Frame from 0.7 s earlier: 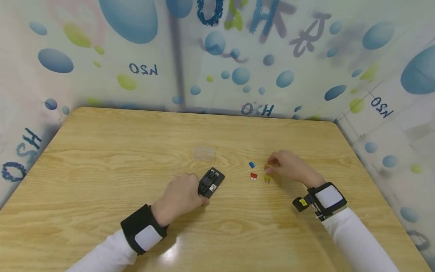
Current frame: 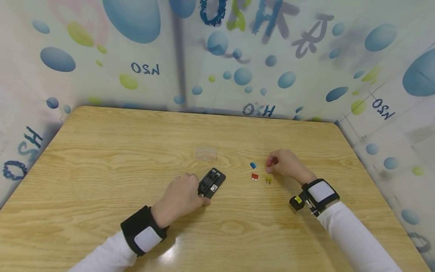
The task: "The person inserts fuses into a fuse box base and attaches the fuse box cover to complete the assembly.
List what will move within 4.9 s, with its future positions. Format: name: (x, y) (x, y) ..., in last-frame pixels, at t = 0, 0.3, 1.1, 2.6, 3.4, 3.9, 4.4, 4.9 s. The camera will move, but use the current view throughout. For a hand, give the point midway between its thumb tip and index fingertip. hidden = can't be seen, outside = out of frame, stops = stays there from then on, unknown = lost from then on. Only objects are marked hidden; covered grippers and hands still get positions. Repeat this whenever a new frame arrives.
amber blade fuse: (267, 168) (268, 168) (271, 157) (234, 141) (205, 175) hidden hidden hidden
right hand: (264, 169) (264, 168) (268, 153) (231, 141) (203, 175) (197, 184) stops

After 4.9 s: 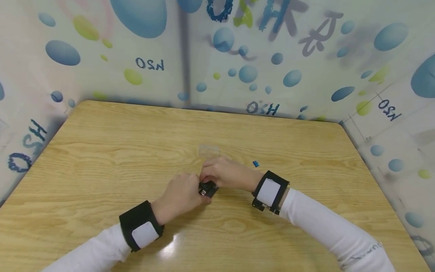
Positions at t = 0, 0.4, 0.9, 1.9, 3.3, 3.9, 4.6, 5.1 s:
right hand: (199, 182) (201, 182) (201, 183) (202, 184) (203, 183) (201, 182) (215, 158) (229, 148)

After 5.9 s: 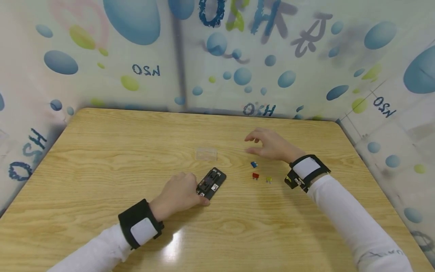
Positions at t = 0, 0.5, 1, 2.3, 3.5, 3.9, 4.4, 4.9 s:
blue blade fuse: (254, 164) (254, 164) (253, 163) hidden (254, 139) (246, 135) (235, 134) (220, 142)
right hand: (242, 146) (243, 159) (246, 164) (251, 164) (250, 140) (243, 135) (231, 134) (217, 142)

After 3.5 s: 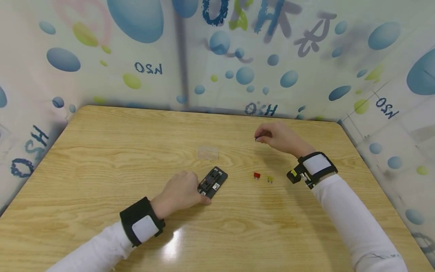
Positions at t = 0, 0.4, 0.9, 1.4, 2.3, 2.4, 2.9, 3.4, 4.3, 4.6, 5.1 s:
blue blade fuse: (256, 139) (249, 135) (238, 133) (223, 141) (213, 159) (212, 160) (211, 171) (210, 173) hidden hidden hidden
right hand: (252, 139) (245, 135) (234, 134) (219, 141) (208, 159) (207, 161) (206, 170) (207, 173) (211, 172) stops

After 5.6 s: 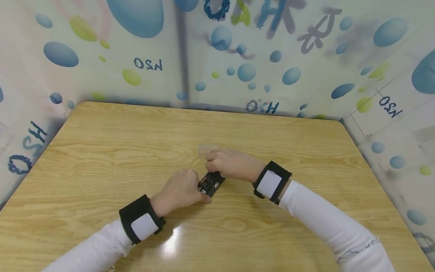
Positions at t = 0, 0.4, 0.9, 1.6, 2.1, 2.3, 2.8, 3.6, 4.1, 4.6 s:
right hand: (211, 173) (210, 172) (210, 171) (210, 172) (209, 173) (208, 173) (214, 172) (208, 171) (207, 172) (214, 157)

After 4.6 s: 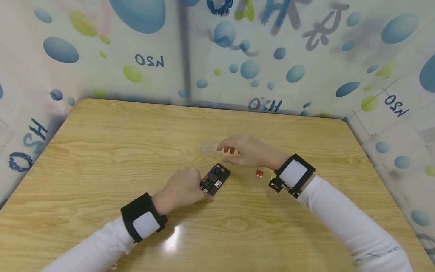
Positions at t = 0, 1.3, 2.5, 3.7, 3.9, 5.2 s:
red blade fuse: (260, 173) (260, 173) (259, 172) (258, 172) (258, 172) (263, 149)
right hand: (216, 156) (250, 152) (250, 172) (254, 176) (254, 174) (255, 148)

